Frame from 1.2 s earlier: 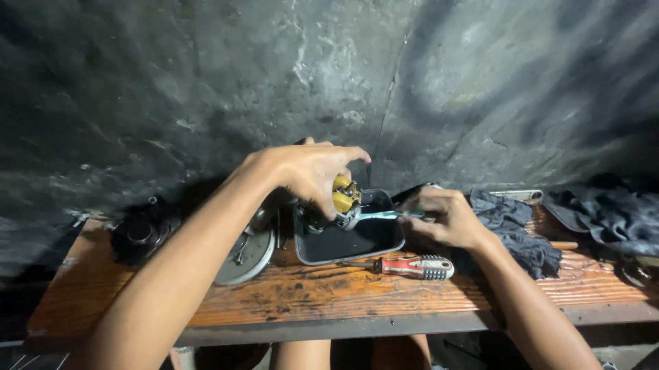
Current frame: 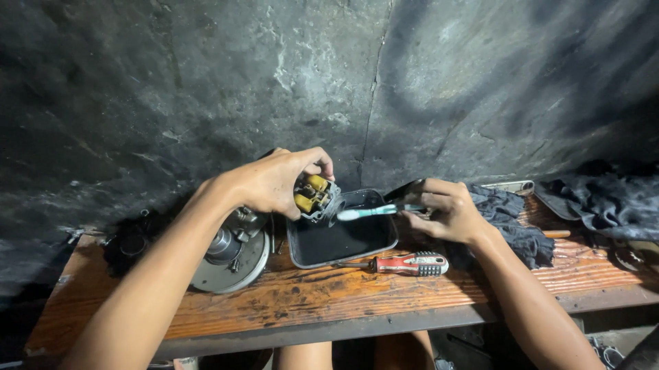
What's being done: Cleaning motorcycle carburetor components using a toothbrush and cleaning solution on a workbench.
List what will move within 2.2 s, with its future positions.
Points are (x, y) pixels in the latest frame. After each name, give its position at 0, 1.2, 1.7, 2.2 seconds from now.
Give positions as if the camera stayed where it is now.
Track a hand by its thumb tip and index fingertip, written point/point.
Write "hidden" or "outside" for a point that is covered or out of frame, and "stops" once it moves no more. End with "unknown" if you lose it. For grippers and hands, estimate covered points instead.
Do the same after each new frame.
carburetor with yellow floats: (316, 197) (308, 208) (313, 217) (311, 213)
teal toothbrush: (376, 211) (365, 199) (371, 213) (367, 216)
left hand: (296, 222)/(328, 174) (315, 233)/(293, 192) (323, 242)/(304, 200) (322, 240)/(308, 189)
right hand: (401, 212)/(404, 205) (397, 195)/(409, 196) (397, 212)/(412, 204) (392, 215)/(407, 210)

